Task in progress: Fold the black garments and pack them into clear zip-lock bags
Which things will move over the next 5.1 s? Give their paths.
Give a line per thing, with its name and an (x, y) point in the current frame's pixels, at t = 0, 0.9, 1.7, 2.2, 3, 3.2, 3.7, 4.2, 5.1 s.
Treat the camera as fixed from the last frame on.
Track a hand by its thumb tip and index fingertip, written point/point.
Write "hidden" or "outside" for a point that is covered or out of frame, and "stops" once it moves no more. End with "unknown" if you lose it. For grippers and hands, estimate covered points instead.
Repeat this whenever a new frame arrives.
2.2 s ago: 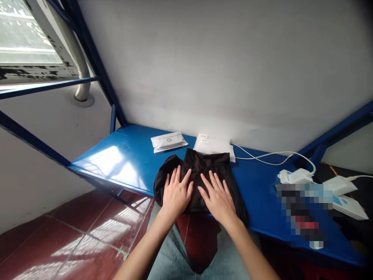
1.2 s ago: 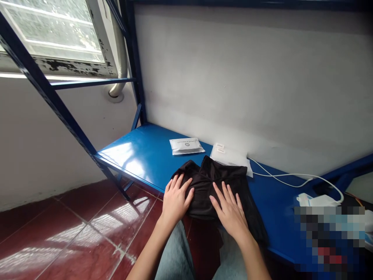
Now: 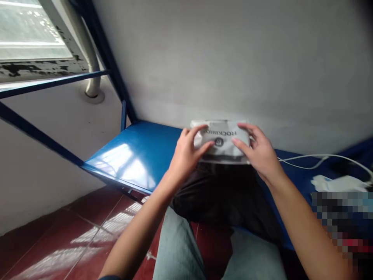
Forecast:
frosted ROCKBROS zip-lock bag: (220, 142) (234, 179) (249, 180) (245, 182) (237, 174) (231, 169) (241, 142) (230, 148) hidden
black garment: (221, 194) (221, 194) (221, 194) (221, 194) (221, 194) (221, 194) (221, 194) (221, 194) (236, 191)
left hand: (208, 144)/(204, 128) (255, 207)/(256, 203) (229, 191)/(229, 188) (231, 192)/(227, 191) (215, 165)/(211, 153) (212, 163)/(208, 153) (221, 139)/(224, 131) (220, 147)/(221, 142) (251, 181)/(239, 157)
right hand: (229, 141)/(233, 127) (269, 213)/(261, 205) (293, 202)/(280, 199) (278, 226)/(260, 216) (258, 209)/(238, 201) (274, 214)/(253, 210) (261, 146)/(257, 138) (235, 151)/(231, 146) (274, 196)/(267, 179)

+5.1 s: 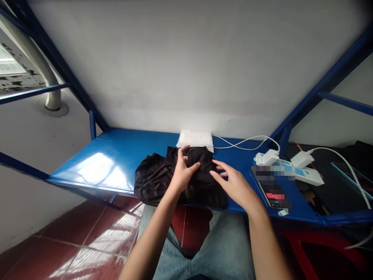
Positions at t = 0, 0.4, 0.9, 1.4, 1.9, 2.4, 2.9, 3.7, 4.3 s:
black garment: (195, 177) (194, 174) (186, 177) (185, 177) (182, 177) (184, 180) (186, 174) (188, 176) (188, 176)
left hand: (199, 165)/(190, 148) (208, 189)/(200, 177) (162, 170)/(154, 157) (171, 171)/(173, 163) (150, 169)/(153, 163) (159, 207)/(162, 199) (170, 143)/(172, 144) (183, 175)/(185, 164) (204, 177)/(204, 166)
right hand: (212, 173)/(211, 162) (211, 179)/(208, 172) (209, 180)/(207, 173) (190, 183)/(191, 168) (196, 184)/(194, 172) (215, 210)/(219, 210) (206, 145)/(200, 142) (183, 173)/(185, 162) (211, 178)/(213, 166)

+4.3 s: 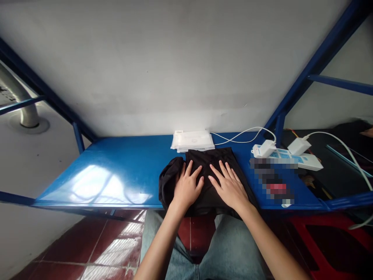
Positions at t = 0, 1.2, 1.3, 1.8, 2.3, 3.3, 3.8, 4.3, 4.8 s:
left hand: (202, 178)/(201, 166) (188, 153)/(188, 149) (191, 153)/(191, 150) (189, 156)/(188, 147) (190, 153)/(187, 153) (189, 153)/(188, 154) (188, 153)/(191, 155) (183, 166)/(186, 168) (202, 179)/(207, 162)
right hand: (209, 178)/(210, 165) (224, 152)/(225, 144) (221, 152)/(222, 146) (221, 153)/(227, 145) (223, 152)/(226, 152) (225, 153)/(225, 154) (232, 157)/(229, 157) (241, 169)/(231, 169) (224, 177)/(216, 159)

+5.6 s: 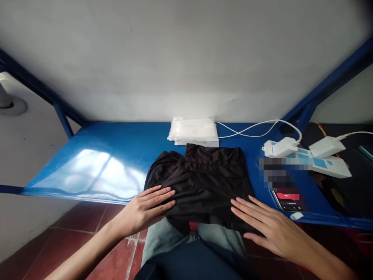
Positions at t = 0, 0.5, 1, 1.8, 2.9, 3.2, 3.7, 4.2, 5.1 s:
black garment: (203, 189) (204, 189) (204, 188) (199, 187) (208, 185) (190, 183) (203, 180) (221, 181) (218, 180)
left hand: (165, 214)/(177, 203) (166, 181)/(164, 190) (168, 174)/(162, 179) (176, 177)/(184, 165) (203, 181)/(207, 167) (183, 171)/(187, 158) (191, 172)/(196, 158) (225, 186)/(230, 172) (218, 193)/(222, 179)
right hand: (247, 232)/(231, 212) (248, 193)/(239, 192) (238, 178)/(237, 176) (215, 186)/(214, 167) (224, 188)/(213, 171) (196, 180)/(194, 163) (217, 170)/(216, 150) (242, 185)/(228, 173) (216, 169)/(221, 153)

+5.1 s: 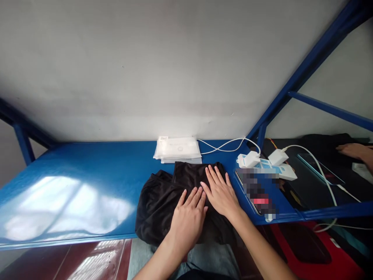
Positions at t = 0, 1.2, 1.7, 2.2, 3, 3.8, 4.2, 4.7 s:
frosted ROCKBROS zip-lock bag: (178, 149) (178, 149) (179, 148) (172, 179) (169, 178) (185, 165) (185, 164) (180, 166)
black garment: (204, 194) (208, 195) (211, 192) (204, 198) (197, 196) (194, 191) (193, 191) (191, 181)
left hand: (206, 207)/(208, 193) (172, 164)/(174, 161) (169, 151)/(168, 151) (176, 201)/(181, 192) (175, 204)/(179, 199) (175, 200)/(174, 196) (169, 189)/(172, 180) (172, 190)/(174, 192)
right hand: (202, 184)/(204, 168) (215, 201)/(199, 189) (216, 195)/(211, 188) (206, 200)/(202, 194) (190, 198)/(192, 196) (199, 189)/(206, 169) (190, 191)/(201, 171) (196, 171)/(193, 164)

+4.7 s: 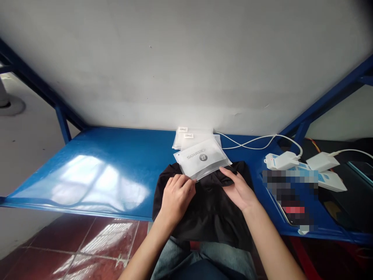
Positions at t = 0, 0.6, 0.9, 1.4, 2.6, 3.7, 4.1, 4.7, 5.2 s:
frosted ROCKBROS zip-lock bag: (203, 159) (203, 162) (200, 161) (199, 160) (205, 163) (207, 170) (212, 175) (208, 174) (208, 174)
black garment: (214, 177) (215, 176) (212, 170) (209, 168) (215, 172) (208, 174) (212, 179) hidden hidden
left hand: (193, 182)/(194, 185) (192, 186)/(195, 190) (192, 186)/(195, 190) (194, 184)/(194, 187) (193, 189)/(199, 186) (186, 190)/(189, 194) (178, 177)/(192, 175) (212, 176)/(210, 160) (212, 175)/(210, 161)
right hand: (221, 166)/(216, 158) (212, 176)/(215, 162) (206, 168)/(210, 158) (204, 169)/(205, 157) (220, 179)/(219, 168) (233, 181)/(226, 180) (236, 181)/(228, 165) (212, 176)/(208, 160) (212, 175)/(208, 160)

